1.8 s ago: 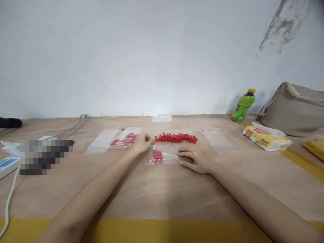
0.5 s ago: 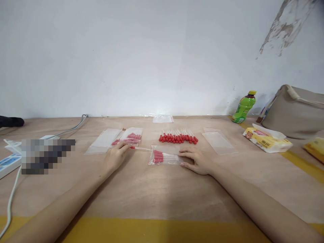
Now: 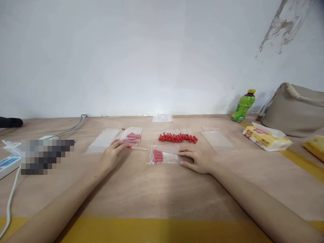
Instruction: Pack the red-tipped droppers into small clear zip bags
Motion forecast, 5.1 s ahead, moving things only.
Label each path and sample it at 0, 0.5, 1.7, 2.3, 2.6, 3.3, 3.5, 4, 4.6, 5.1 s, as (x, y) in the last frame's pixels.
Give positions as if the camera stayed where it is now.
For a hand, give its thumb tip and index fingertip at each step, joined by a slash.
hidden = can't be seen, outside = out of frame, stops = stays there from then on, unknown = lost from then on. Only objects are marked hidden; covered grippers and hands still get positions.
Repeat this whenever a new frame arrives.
small clear zip bag: (165, 155) (165, 154) (166, 154) (165, 153) (164, 152) (166, 161) (165, 160) (153, 161) (159, 157) (163, 157)
red-tipped dropper: (137, 148) (139, 147) (155, 148) (160, 149) hidden hidden hidden hidden hidden hidden
left hand: (125, 148)/(131, 147) (126, 147)/(133, 145) (148, 147)/(150, 146) (154, 144)/(152, 147) (151, 143)/(150, 144) (147, 164)/(154, 154) (148, 169)/(151, 161) (147, 175)/(141, 174) (167, 159)/(166, 148) (166, 165)/(165, 151)
right hand: (183, 164)/(178, 155) (183, 164)/(178, 155) (183, 164)/(177, 155) (183, 164)/(178, 156) (183, 164)/(177, 156) (184, 160)/(181, 154) (185, 155)/(183, 151) (185, 155)/(182, 153) (178, 169)/(176, 165) (176, 164)/(173, 163)

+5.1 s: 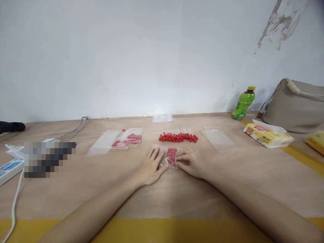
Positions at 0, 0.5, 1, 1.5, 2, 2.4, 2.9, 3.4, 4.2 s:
small clear zip bag: (163, 157) (164, 156) (165, 157) (166, 158) (156, 151) (149, 142) (144, 137) stops
small clear zip bag: (219, 138) (219, 138) (219, 138) (219, 138) (219, 138) (219, 138) (219, 138) (216, 135) (172, 171)
left hand: (166, 164)/(165, 150) (164, 164)/(167, 152) (164, 164)/(166, 151) (162, 165)/(166, 153) (162, 160)/(163, 152) (147, 149)/(154, 146) (140, 142)/(146, 140) (144, 149)/(150, 147) (159, 169)/(168, 159)
right hand: (176, 164)/(173, 162) (178, 159)/(178, 161) (182, 150)/(179, 147) (180, 156)/(179, 149) (178, 181)/(169, 161) (180, 167)/(175, 161) (185, 156)/(181, 154) (213, 139)/(215, 143) (178, 147)/(171, 149)

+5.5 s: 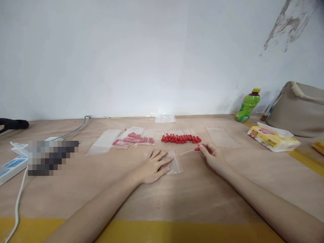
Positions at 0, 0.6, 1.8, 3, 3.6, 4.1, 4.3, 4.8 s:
small clear zip bag: (169, 163) (169, 163) (167, 163) (170, 157) stops
red-tipped dropper: (189, 151) (190, 151) (174, 164) (171, 158) (169, 160) stops
left hand: (169, 169)/(173, 158) (169, 169)/(172, 155) (165, 168)/(170, 159) (162, 166)/(166, 159) stops
right hand: (199, 146)/(197, 146) (201, 144)/(200, 146) (182, 165)/(182, 162) (180, 154)/(183, 155) (182, 153)/(180, 153) (183, 152)/(181, 148) (187, 143)/(186, 142) (176, 134)/(176, 134)

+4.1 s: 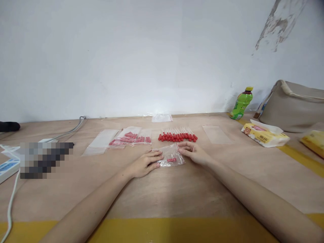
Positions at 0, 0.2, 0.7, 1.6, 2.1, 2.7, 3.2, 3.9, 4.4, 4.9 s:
red-tipped dropper: hidden hidden (176, 133) (193, 146) (178, 153) (170, 157) hidden hidden hidden hidden
red-tipped dropper: hidden hidden hidden hidden hidden hidden (181, 135) (191, 129) (192, 145) (175, 155)
right hand: (180, 150)/(178, 147) (183, 141)/(182, 140) (173, 133)/(173, 133) (201, 141)/(203, 141) (188, 154)/(188, 153) (180, 155)/(178, 156) (176, 139)/(176, 136) (199, 126)/(199, 127) (199, 138)/(201, 140) (183, 153)/(181, 152)

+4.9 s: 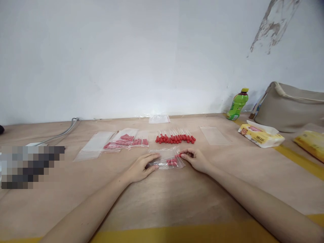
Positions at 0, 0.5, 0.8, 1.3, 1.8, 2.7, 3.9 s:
red-tipped dropper: hidden hidden (191, 136) (188, 132) (196, 145) (169, 155) (164, 154)
right hand: (182, 155)/(180, 155) (179, 152)/(176, 151) (190, 141)/(189, 136) (196, 131)/(195, 130) (207, 139)/(208, 139) (176, 155)/(174, 153) (192, 140)/(191, 139)

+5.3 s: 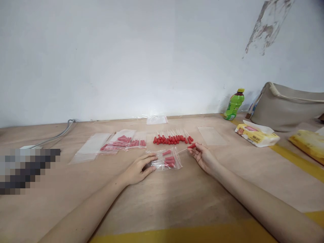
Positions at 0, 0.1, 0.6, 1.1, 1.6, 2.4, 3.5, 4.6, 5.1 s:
small clear zip bag: (165, 160) (164, 160) (164, 160) (163, 161) (165, 165) (151, 162) (137, 141) stops
small clear zip bag: (212, 136) (212, 136) (212, 136) (212, 136) (212, 136) (212, 136) (182, 148) (162, 164) (163, 163)
red-tipped dropper: (185, 149) (185, 149) (169, 155) (166, 158) hidden hidden hidden hidden hidden
red-tipped dropper: hidden hidden hidden hidden hidden hidden hidden (183, 129) (185, 149)
left hand: (154, 168)/(159, 158) (154, 168)/(159, 158) (154, 168)/(159, 158) (155, 168)/(159, 157) (155, 169)/(160, 155) (154, 157)/(152, 152) (154, 157)/(156, 155) (159, 170)/(163, 164) (158, 170)/(162, 161)
right hand: (194, 143)/(194, 144) (194, 143)/(194, 145) (177, 152)/(179, 154) (175, 153)/(173, 154) (171, 156)/(175, 157) (167, 166)/(170, 165) (178, 152)/(180, 157) (192, 132)/(189, 131) (194, 141)/(194, 142)

